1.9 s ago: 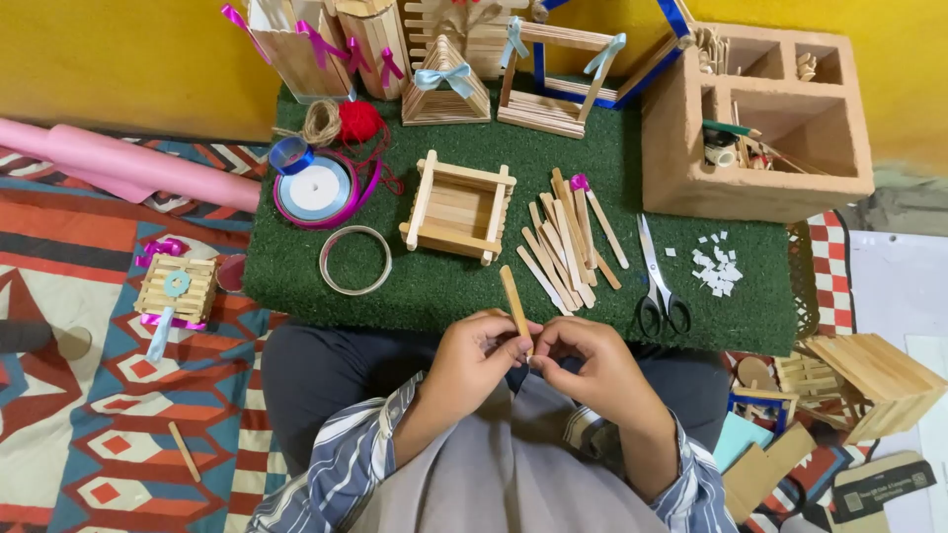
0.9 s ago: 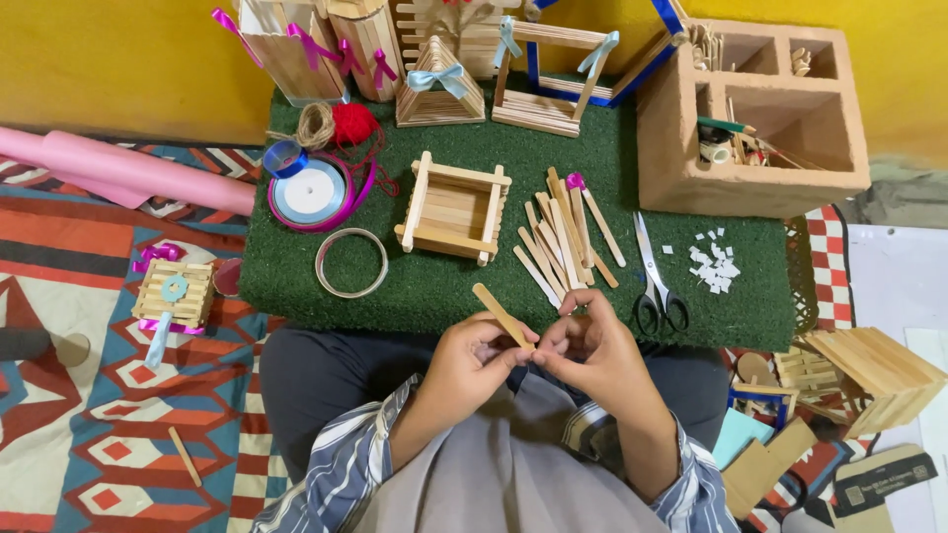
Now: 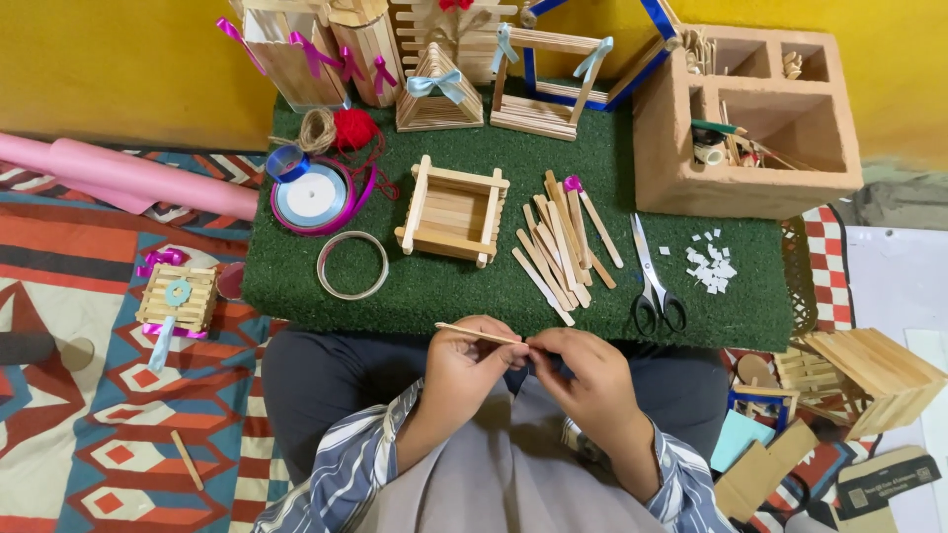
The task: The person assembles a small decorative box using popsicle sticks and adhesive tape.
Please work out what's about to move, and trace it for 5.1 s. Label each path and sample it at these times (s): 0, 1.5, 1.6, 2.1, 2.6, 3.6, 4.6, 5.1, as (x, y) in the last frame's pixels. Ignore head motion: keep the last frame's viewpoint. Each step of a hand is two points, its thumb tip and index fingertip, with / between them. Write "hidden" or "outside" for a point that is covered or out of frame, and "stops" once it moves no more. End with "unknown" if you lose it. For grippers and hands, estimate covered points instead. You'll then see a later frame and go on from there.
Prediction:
square popsicle stick box: (452, 212) (452, 212) (452, 212) (452, 212) (452, 212) (452, 212) (465, 253) (466, 254)
wooden popsicle stick: (480, 335) (509, 321) (508, 322) (497, 334) (509, 342) (535, 325) (499, 226) (488, 215)
left hand: (521, 351)/(516, 348) (529, 359)/(536, 344) (529, 360)/(538, 345) (527, 352)/(534, 339) (532, 354)/(542, 345) (506, 331)/(516, 299) (439, 247)/(440, 218) (451, 223)/(453, 187)
right hand: (536, 361)/(535, 343) (541, 362)/(543, 357) (542, 365)/(544, 359) (541, 352)/(547, 345) (554, 351)/(555, 347) (564, 339)/(557, 322) (537, 248)/(538, 248) (521, 235)/(520, 235)

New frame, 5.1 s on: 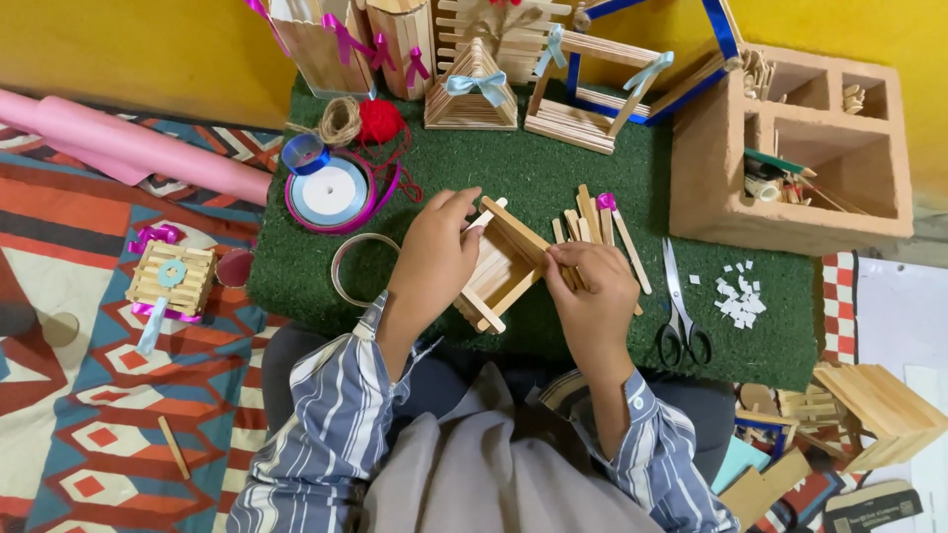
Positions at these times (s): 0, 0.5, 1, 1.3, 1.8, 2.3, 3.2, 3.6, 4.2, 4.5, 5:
square popsicle stick box: (490, 266) (495, 271) (498, 276) (499, 276) (499, 275) (501, 276) (503, 276) (503, 278) (485, 280) (479, 284) (481, 290)
wooden popsicle stick: (517, 227) (516, 231) (518, 232) (517, 234) (517, 233) (519, 236) (522, 237) (525, 244) (524, 285) (524, 285) (512, 296)
left hand: (475, 231)/(480, 191) (480, 234)/(485, 197) (481, 225)/(485, 202) (481, 226)/(488, 205) (487, 221)/(485, 205) (487, 222)/(488, 205) (489, 222)/(491, 203) (477, 236)/(499, 206) (457, 267)/(498, 232) (487, 295)/(525, 255) (457, 286)/(503, 250)
right hand: (552, 253)/(552, 253) (549, 259)/(548, 261) (555, 258)/(556, 259) (550, 261)/(552, 260) (554, 267)/(547, 257) (563, 275)/(560, 262) (567, 277)/(560, 271) (563, 285)/(557, 272) (553, 328)/(547, 317) (590, 320)/(569, 311) (523, 373)/(515, 336)

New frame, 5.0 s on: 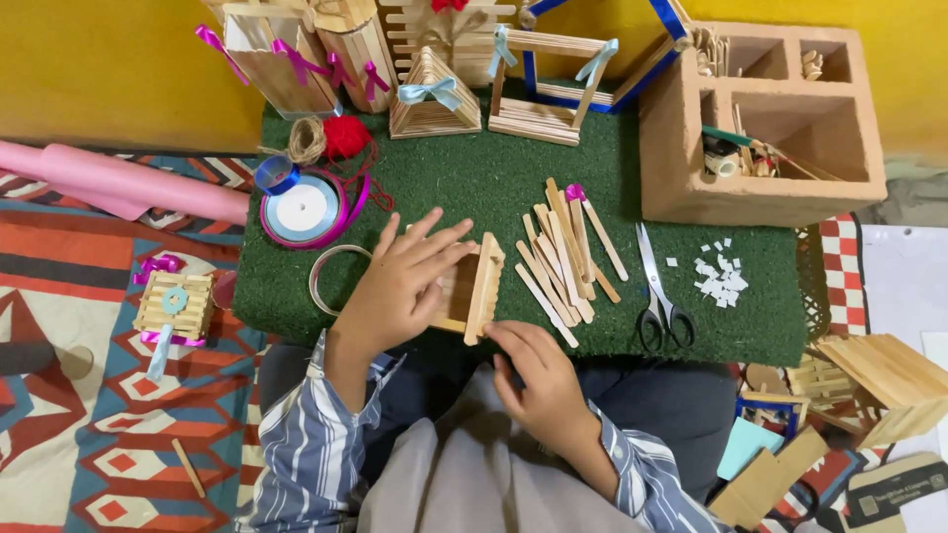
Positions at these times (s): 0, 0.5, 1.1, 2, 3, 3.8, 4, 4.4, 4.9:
left hand: (432, 284)/(472, 247) (430, 289)/(475, 261) (407, 288)/(435, 242) (450, 334)/(429, 256) (494, 371)/(505, 333) (376, 337)/(370, 304) (400, 351)/(395, 317) (509, 342)/(505, 292) (450, 313)/(454, 285)
right hand: (500, 363)/(488, 328) (517, 365)/(489, 314) (483, 347)/(485, 287) (580, 287)/(589, 283) (623, 291)/(626, 280) (605, 303)/(609, 301) (601, 309)/(606, 306) (556, 357)/(554, 349) (559, 302)/(569, 307)

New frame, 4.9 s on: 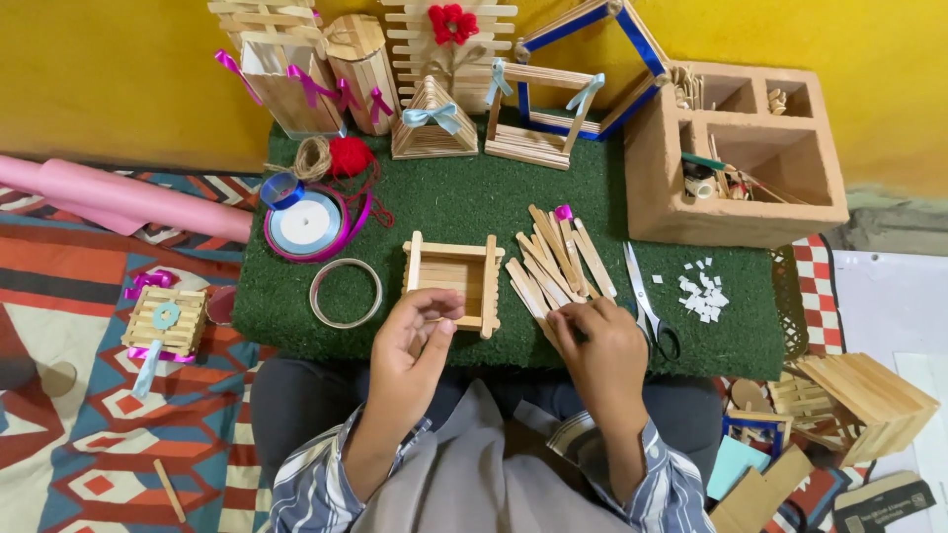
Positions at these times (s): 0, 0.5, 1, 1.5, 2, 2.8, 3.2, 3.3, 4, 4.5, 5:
wooden popsicle stick: hidden (558, 251) (505, 315) (496, 343) (488, 345) (510, 355) (545, 338) (535, 332) (508, 329) (510, 335) (516, 328)
wooden popsicle stick: hidden hidden hidden hidden hidden (580, 251) (589, 258) (589, 254) (530, 310) stops
left hand: (453, 320)/(456, 294) (456, 326)/(465, 303) (506, 333)/(508, 298) (492, 336)/(507, 334) (486, 338)/(501, 338) (510, 345)/(524, 340) (545, 328)/(556, 331) (539, 323)/(550, 323) (562, 345)/(526, 334) (556, 343)/(525, 345) (544, 340)/(528, 344)
right hand: (555, 312)/(565, 317) (582, 273)/(588, 284) (547, 337)/(547, 340) (556, 306)/(576, 291) (579, 299)/(590, 281) (599, 300)/(598, 298) (605, 302)/(606, 289) (609, 298)/(613, 288) (569, 357)/(572, 346) (588, 356)/(587, 346) (568, 360)/(570, 348)

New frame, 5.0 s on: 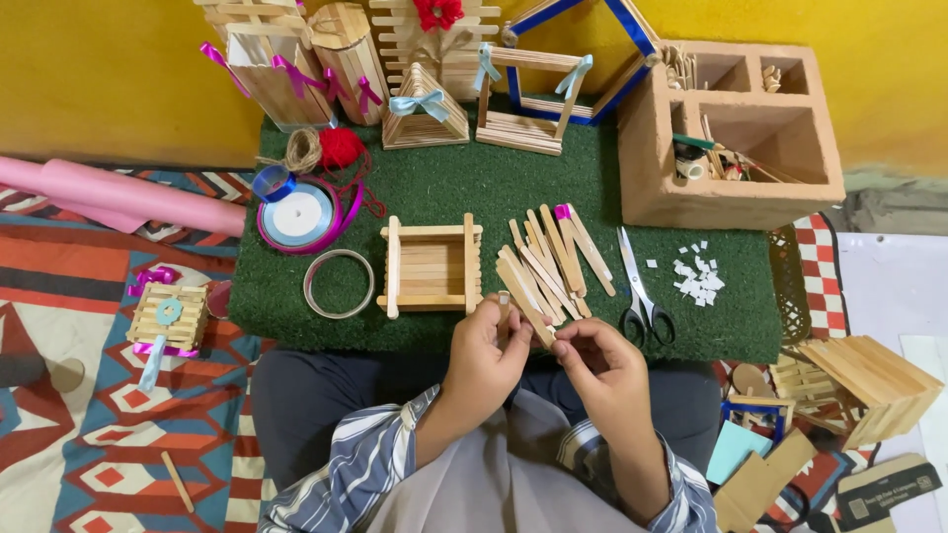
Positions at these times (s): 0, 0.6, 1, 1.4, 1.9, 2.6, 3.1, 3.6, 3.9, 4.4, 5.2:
wooden popsicle stick: (504, 318) (500, 317) (496, 321) (493, 321) (489, 321) (487, 322) (472, 309) (466, 310) (458, 314) (465, 312) (380, 305)
wooden popsicle stick: (526, 302) (527, 307) (530, 307) (527, 317) (525, 317) (523, 317) (515, 317) (525, 317) (526, 322) (538, 311) (562, 300)
left hand: (532, 330)/(516, 335) (533, 329)/(519, 329) (534, 334)/(514, 327) (533, 334)/(505, 333) (532, 335)/(504, 330) (533, 340)/(498, 337) (512, 319)/(484, 321) (519, 327)/(481, 318) (502, 318)/(466, 314) (510, 318)/(482, 311) (561, 309)/(559, 269)
right hand: (558, 351)/(560, 338) (559, 352)/(557, 342) (558, 352)/(558, 343) (558, 355)/(561, 345) (557, 359)/(558, 349) (557, 366)/(556, 354) (551, 368)/(562, 347) (572, 353)/(577, 346) (563, 361)/(581, 336) (582, 342)/(586, 329) (605, 329)/(594, 330)

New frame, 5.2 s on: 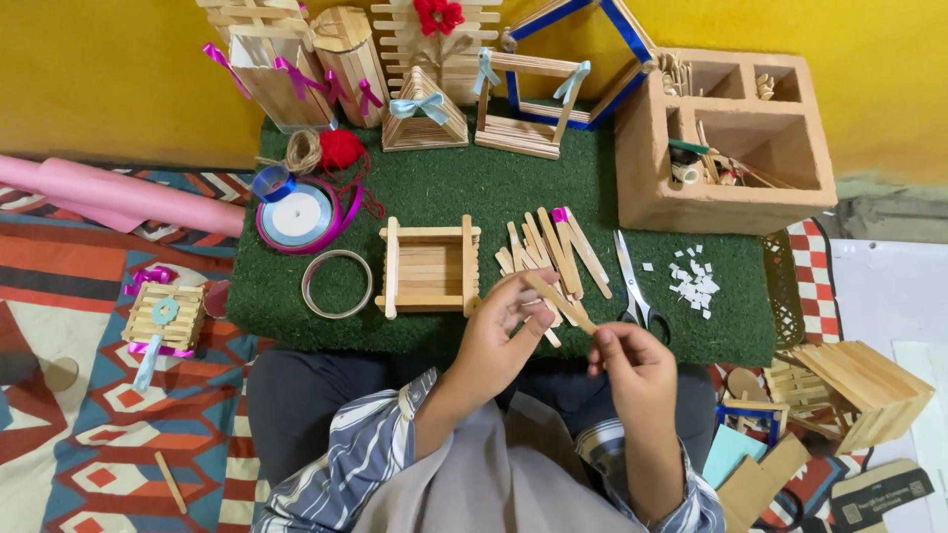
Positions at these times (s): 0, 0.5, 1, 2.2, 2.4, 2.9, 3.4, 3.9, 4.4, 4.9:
wooden popsicle stick: (378, 308) (322, 303) (299, 315) (467, 393) (471, 389) (453, 365) (453, 344) (474, 361) (486, 367) (485, 369)
thin roll of white tape: (336, 283) (336, 283) (311, 276) (506, 375) (505, 377) (495, 350) (492, 355) (491, 389) (508, 383) (523, 384)
black-handled scissors: (634, 298) (634, 298) (634, 298) (634, 298) (634, 298) (635, 303) (622, 358) (562, 388) (576, 395) (599, 351)
left hand: (559, 312)/(557, 272) (333, 306)/(354, 318) (322, 309)/(310, 302) (497, 412)/(507, 363) (497, 401)/(509, 362) (488, 376)/(495, 348) (487, 365)/(495, 329) (497, 387)/(512, 363) (503, 391)/(522, 375) (509, 395)/(525, 377)
right hand: (602, 331)/(592, 333) (554, 359)/(541, 341) (539, 358)/(530, 350) (523, 385)/(525, 346) (516, 395)/(511, 370) (633, 342)/(648, 321) (631, 403)/(613, 342) (594, 423)/(571, 378) (605, 416)/(579, 382) (625, 385)/(632, 339)

